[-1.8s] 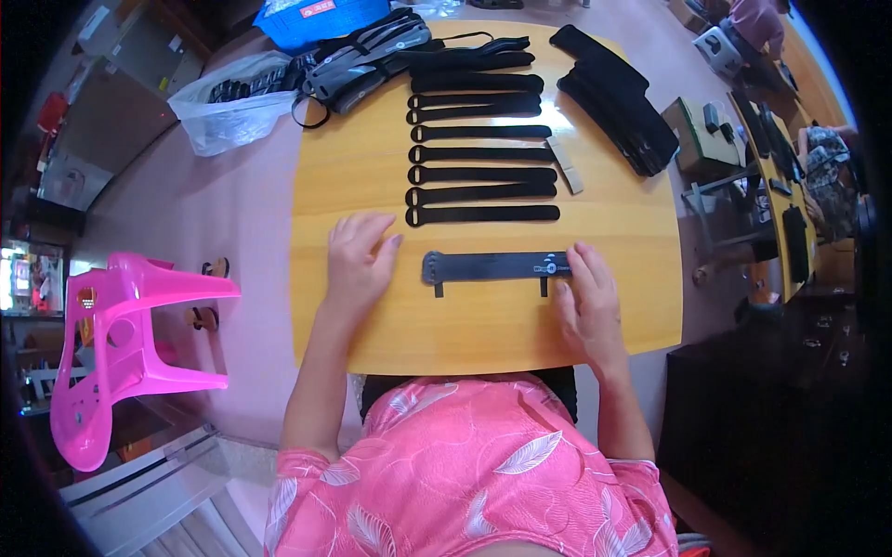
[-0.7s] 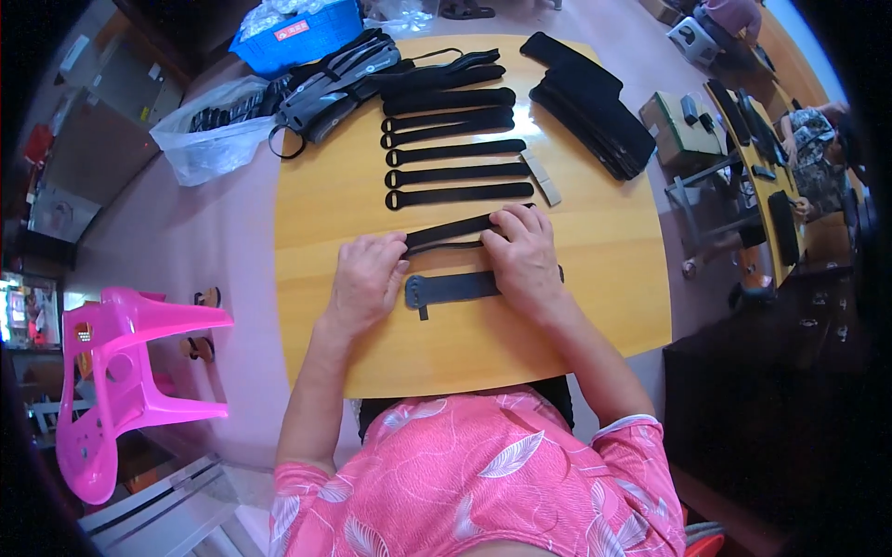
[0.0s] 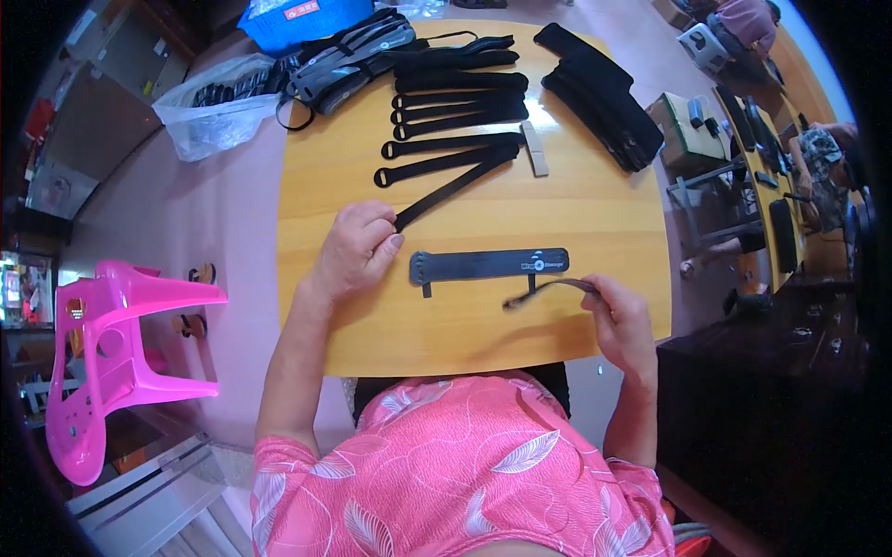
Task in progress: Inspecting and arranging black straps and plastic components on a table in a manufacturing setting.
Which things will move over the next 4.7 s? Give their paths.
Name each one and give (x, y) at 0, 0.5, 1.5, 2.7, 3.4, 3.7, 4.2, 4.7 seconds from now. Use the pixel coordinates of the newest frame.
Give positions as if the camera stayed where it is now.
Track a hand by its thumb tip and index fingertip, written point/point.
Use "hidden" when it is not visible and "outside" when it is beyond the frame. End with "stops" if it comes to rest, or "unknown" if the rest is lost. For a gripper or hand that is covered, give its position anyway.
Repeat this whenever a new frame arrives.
black hook-and-loop strap with white logo: (560, 281) (479, 328) (495, 305) (489, 280) stops
left hand: (398, 244)/(394, 235) (425, 337)/(426, 324) (418, 321)/(418, 317) (414, 285)/(413, 286) stops
right hand: (594, 299)/(593, 289) (523, 350)/(517, 337) (570, 295)/(572, 294) (569, 271)/(571, 275) stops

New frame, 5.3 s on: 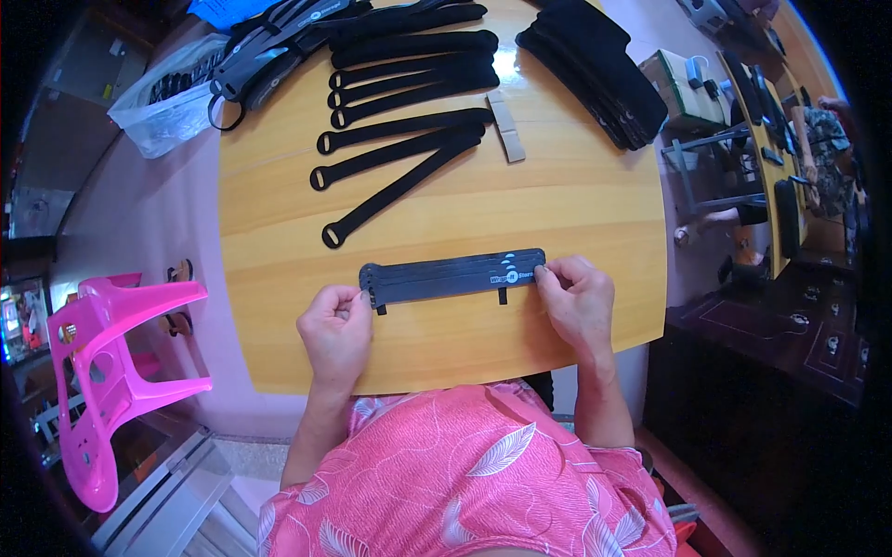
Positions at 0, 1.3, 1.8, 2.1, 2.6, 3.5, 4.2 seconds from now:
left hand: (363, 294)/(364, 300) (368, 295)/(367, 296) (363, 292)/(361, 295) (365, 314)/(356, 289) (396, 329)/(383, 285) (347, 305)/(343, 288) (329, 250)/(330, 235)
right hand: (544, 271)/(549, 272) (546, 269)/(551, 274) (541, 271)/(555, 270) (540, 281)/(556, 262) (452, 324)/(468, 271) (505, 321)/(526, 274) (510, 324)/(526, 281)

